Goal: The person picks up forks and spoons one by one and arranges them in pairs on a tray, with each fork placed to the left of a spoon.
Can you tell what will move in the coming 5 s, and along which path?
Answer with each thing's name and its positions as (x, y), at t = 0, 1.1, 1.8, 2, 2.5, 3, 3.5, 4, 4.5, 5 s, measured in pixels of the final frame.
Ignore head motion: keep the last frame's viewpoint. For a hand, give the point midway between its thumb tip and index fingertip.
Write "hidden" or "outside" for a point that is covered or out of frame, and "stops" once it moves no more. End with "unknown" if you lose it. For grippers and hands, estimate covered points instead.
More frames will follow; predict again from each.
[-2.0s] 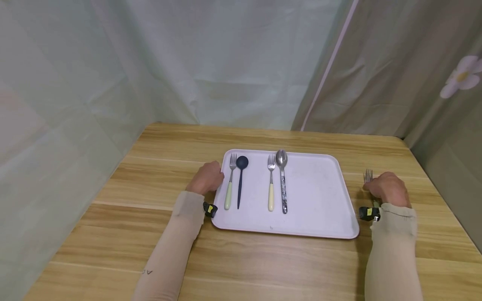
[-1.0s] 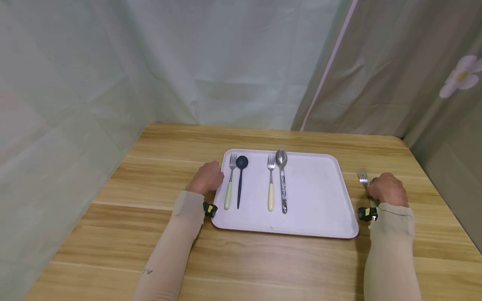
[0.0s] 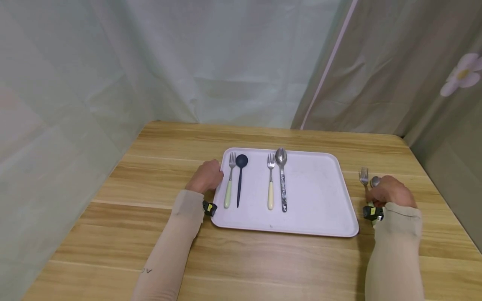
fork with pale green handle: (369, 200) (367, 197) (364, 194) (363, 193) (358, 190) (354, 190) (350, 189) (347, 188) (342, 187) (338, 186)
right hand: (365, 201) (360, 198) (357, 193) (356, 192) (351, 191) (345, 190) (342, 189) (340, 187) (336, 186) (332, 186)

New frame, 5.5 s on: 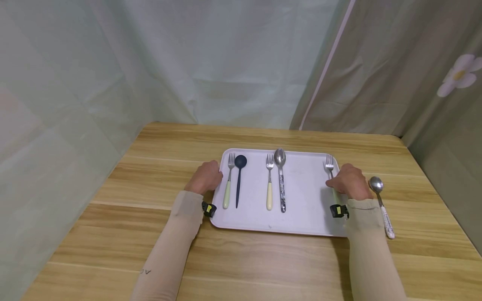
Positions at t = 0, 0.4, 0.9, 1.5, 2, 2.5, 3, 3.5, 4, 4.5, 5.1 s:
fork with pale green handle: (333, 186) (331, 185) (328, 184) (324, 184) (323, 184) (321, 184) (318, 184) stops
right hand: (327, 186) (325, 186) (322, 186) (319, 186) (317, 186) (315, 186) (312, 186) (310, 186) stops

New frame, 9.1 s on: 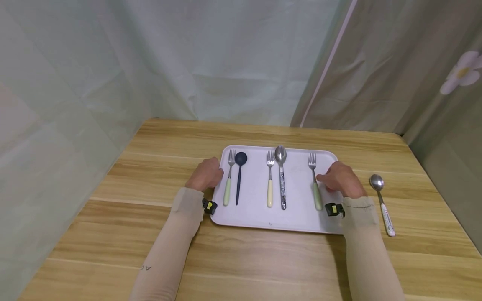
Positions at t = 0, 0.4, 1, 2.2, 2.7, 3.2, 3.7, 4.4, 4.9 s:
right hand: (315, 183) (319, 181) (322, 182) (334, 182) (353, 185) (366, 190) (370, 195) stops

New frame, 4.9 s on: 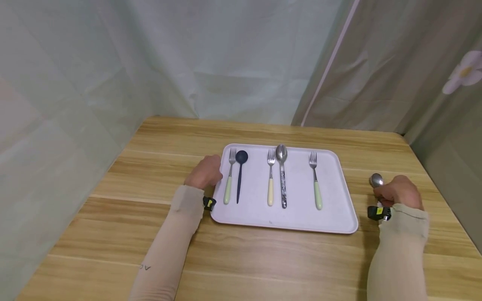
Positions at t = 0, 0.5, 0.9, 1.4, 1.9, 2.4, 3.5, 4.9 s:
round metal spoon with white patterned handle: (380, 202) (376, 201) (374, 199) (372, 198) (369, 195) (366, 194) (361, 193) (354, 191)
right hand: (374, 197) (369, 193) (367, 192) (366, 192) (363, 191) (360, 189) (355, 185) (346, 184)

